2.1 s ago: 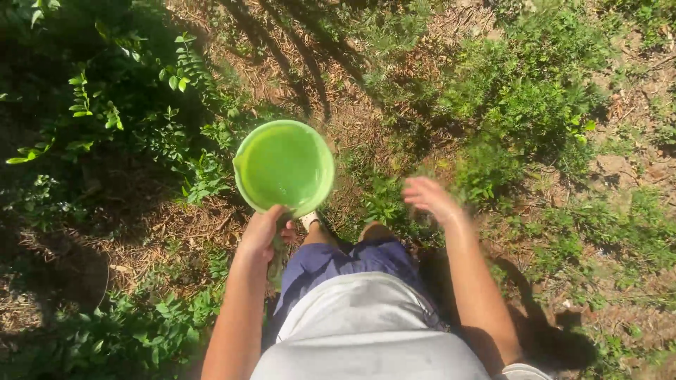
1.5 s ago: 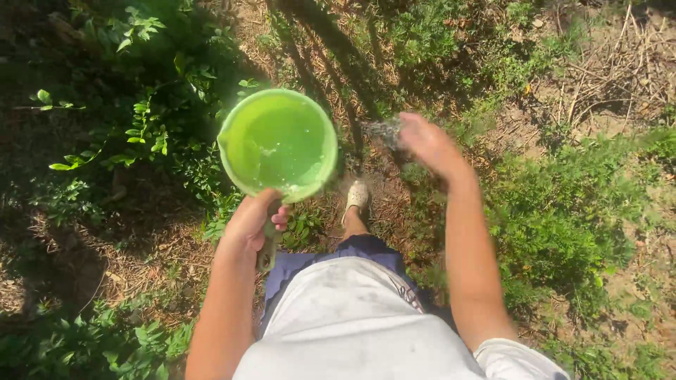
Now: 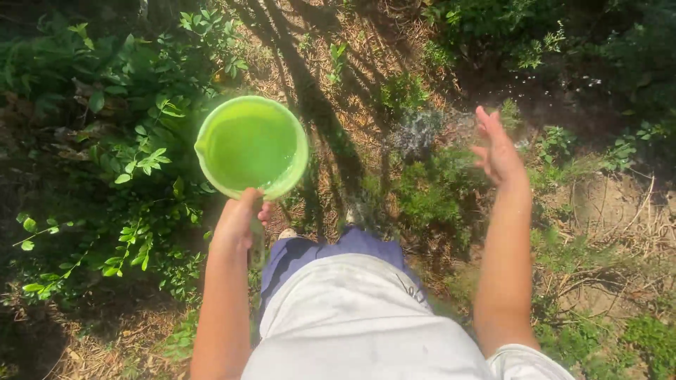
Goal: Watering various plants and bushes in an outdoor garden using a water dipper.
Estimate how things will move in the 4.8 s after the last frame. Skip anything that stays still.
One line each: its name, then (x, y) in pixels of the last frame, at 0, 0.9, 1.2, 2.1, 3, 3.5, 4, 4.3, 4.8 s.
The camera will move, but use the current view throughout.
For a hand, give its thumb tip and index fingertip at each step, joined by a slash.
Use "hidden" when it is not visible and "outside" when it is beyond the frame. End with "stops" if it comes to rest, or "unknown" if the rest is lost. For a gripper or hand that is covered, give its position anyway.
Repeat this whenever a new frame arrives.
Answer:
green plastic water dipper: (252, 148) (446, 88) (441, 56) outside outside outside outside outside outside
left hand: (262, 191)/(265, 195) (418, 115)/(416, 123) (397, 44)/(414, 51) outside outside outside outside outside outside
right hand: (487, 114)/(471, 106) (476, 95)/(477, 84) (485, 48)/(504, 32) outside outside outside outside outside outside

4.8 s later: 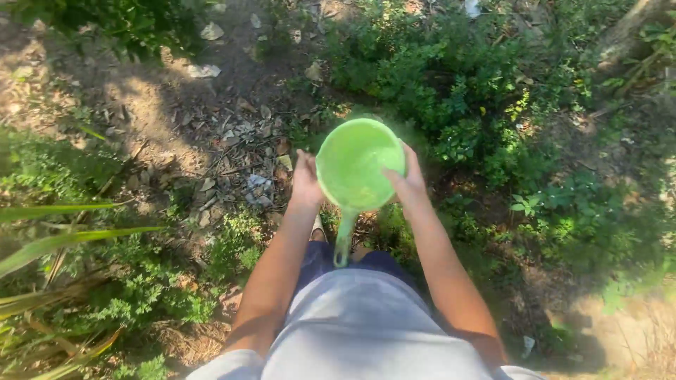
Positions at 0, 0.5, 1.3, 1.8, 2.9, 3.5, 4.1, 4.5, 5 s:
green plastic water dipper: (360, 166) (405, 94) outside outside outside outside outside outside outside
left hand: (297, 152)/(311, 157) (213, 125)/(217, 134) outside outside outside outside outside outside outside
right hand: (384, 171)/(399, 142) (429, 94)/(438, 83) outside outside outside outside outside outside outside

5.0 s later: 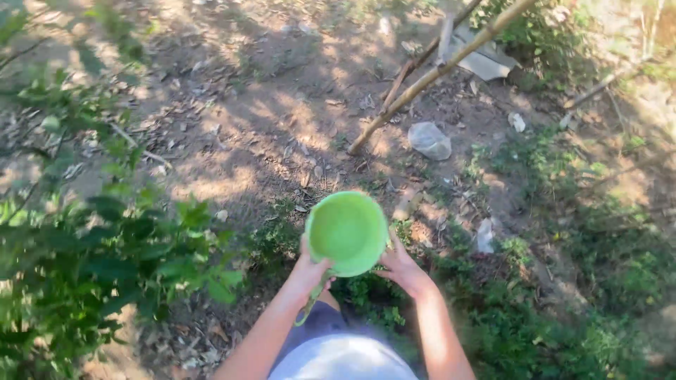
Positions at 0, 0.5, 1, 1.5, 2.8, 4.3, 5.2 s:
green plastic water dipper: (346, 234) (385, 159) (403, 103) (398, 70) outside outside outside
left hand: (332, 259)/(315, 235) (340, 160)/(350, 164) (344, 110)/(353, 106) (298, 101)/(296, 118) outside outside outside
right hand: (384, 252)/(391, 235) (404, 158)/(421, 146) (430, 92)/(433, 83) (423, 54)/(426, 55) outside outside outside

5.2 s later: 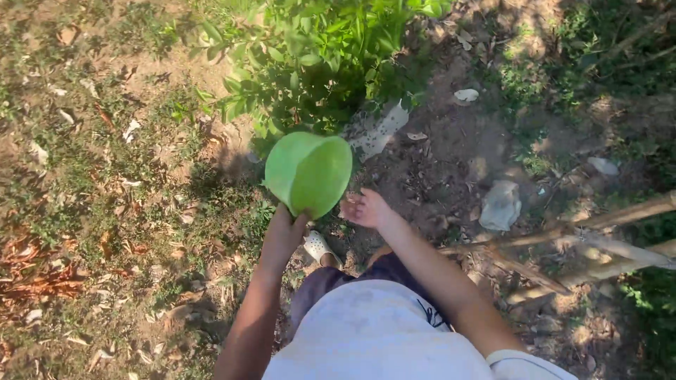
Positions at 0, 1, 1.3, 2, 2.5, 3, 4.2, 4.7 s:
green plastic water dipper: (308, 175) (288, 132) (318, 108) (275, 142) (312, 109) (273, 122) (253, 135) (325, 106)
left hand: (306, 211)/(299, 215) (293, 163)/(291, 169) (315, 141)/(312, 147) (282, 171)/(287, 183) (312, 147)/(316, 165) (283, 155)/(289, 165) (269, 164)/(274, 174) (321, 154)/(279, 130)
right hand: (362, 187)/(348, 196) (345, 108)/(333, 122) (351, 95)/(341, 100) (372, 66)/(371, 51) (357, 87)/(352, 94) (390, 6)/outside (390, 62)/(412, 52) (354, 107)/(349, 115)

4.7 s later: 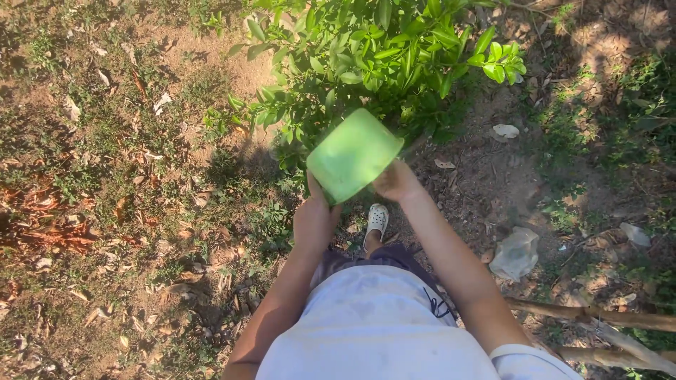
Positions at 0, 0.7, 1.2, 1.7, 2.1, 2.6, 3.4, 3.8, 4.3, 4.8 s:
green plastic water dipper: (354, 155) (277, 179) (350, 213) (387, 252) (497, 377) outside outside outside outside outside
left hand: (340, 203)/(301, 172) (287, 212)/(269, 210) (333, 244)/(333, 254) (367, 297)/(367, 287) outside outside outside outside outside outside
right hand: (385, 150)/(377, 158) (405, 184)/(402, 189) (364, 242)/(354, 230) (404, 285)/(403, 262) outside outside outside outside outside outside

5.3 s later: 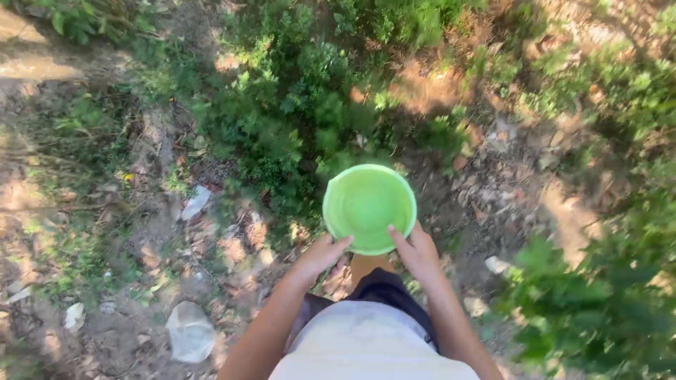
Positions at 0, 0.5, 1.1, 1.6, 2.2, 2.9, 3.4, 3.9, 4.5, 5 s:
green plastic water dipper: (369, 209) (429, 91) outside outside outside outside outside outside outside outside
left hand: (351, 240)/(350, 253) (408, 115)/(405, 125) outside outside outside outside outside outside outside outside
right hand: (391, 231)/(396, 216) (459, 104)/(462, 100) outside outside outside outside outside outside outside outside

